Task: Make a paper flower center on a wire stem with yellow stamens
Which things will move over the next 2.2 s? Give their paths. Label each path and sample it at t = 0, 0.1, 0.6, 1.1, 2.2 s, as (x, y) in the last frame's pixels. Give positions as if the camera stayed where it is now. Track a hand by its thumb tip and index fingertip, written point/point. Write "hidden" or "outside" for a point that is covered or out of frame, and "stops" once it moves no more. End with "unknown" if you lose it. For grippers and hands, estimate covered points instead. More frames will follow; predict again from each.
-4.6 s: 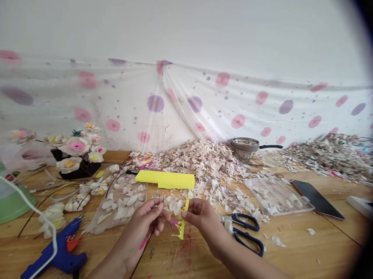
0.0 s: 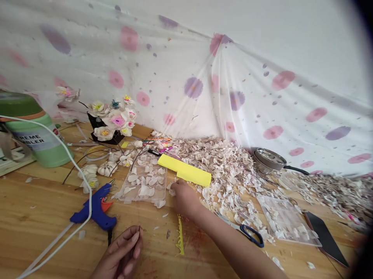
right hand: (177, 199)/(171, 195) (178, 195)/(172, 191) (179, 188)/(180, 182) (182, 193)/(184, 194) (165, 212)/(163, 212)

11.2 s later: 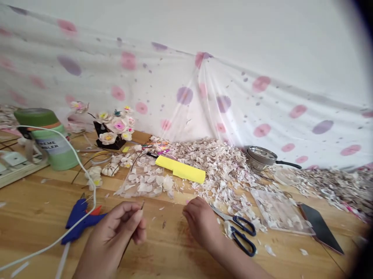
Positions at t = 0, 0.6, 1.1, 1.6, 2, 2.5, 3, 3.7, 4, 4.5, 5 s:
yellow fringed paper strip: (194, 216) (196, 209) (200, 196) (201, 194) (203, 194) (213, 194) (203, 195) (201, 197) stops
thin brown wire stem: (132, 232) (180, 216) (181, 217) (182, 218) (183, 218) (183, 219) (185, 219) (187, 213) (188, 214) (190, 215) (189, 218)
left hand: (144, 212)/(140, 211) (195, 194)/(190, 197) (194, 196)/(188, 200) (195, 197)/(189, 199) (195, 199)/(190, 200) (197, 199)/(190, 201) (198, 202)/(192, 204) (197, 200)/(191, 204) (196, 201)/(192, 205) (198, 203)/(193, 208) (198, 203)/(193, 210)
right hand: (185, 213)/(184, 221) (205, 213)/(200, 216) (204, 202)/(203, 203) (199, 195)/(202, 204) (201, 195)/(201, 201) (209, 195)/(207, 198) (201, 196)/(200, 200) (200, 196)/(199, 202) (198, 198)/(198, 203) (198, 199)/(198, 203) (201, 198)/(202, 206)

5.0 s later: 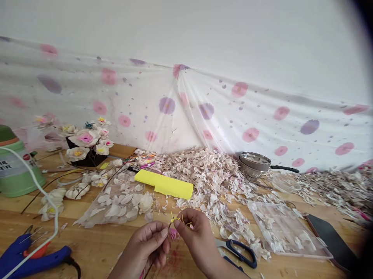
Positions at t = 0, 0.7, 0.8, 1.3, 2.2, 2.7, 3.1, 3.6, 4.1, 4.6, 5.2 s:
yellow fringed paper strip: (177, 220) (178, 221) (178, 220) (178, 220) (182, 223) (179, 223) (179, 228) (176, 223) stops
left hand: (170, 227)/(167, 237) (174, 229)/(168, 241) (174, 228)/(168, 240) (174, 229)/(169, 240) (175, 232)/(171, 243) (175, 233)/(172, 242) (176, 235)/(174, 243) (174, 233)/(170, 241) (172, 232)/(168, 241) (175, 231)/(169, 241) (176, 233)/(170, 245)
right hand: (176, 220)/(178, 230) (177, 220)/(178, 231) (177, 220)/(178, 231) (177, 224)/(179, 226) (178, 226)/(177, 225) (189, 220)/(177, 224) (185, 226)/(174, 231) (178, 227)/(176, 222) (179, 229)/(177, 224) (178, 230)/(178, 229) (181, 230)/(177, 231)

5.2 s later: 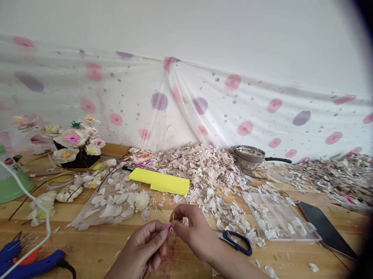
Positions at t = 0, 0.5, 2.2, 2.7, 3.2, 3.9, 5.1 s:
thin brown wire stem: (159, 249) (162, 249) hidden hidden hidden (161, 233) (159, 246)
right hand: (176, 225)/(172, 226) (177, 218)/(172, 218) (176, 218)/(179, 197) (173, 212)/(184, 190) (173, 218)/(186, 190) (173, 217)/(182, 188) (171, 216)/(181, 193)

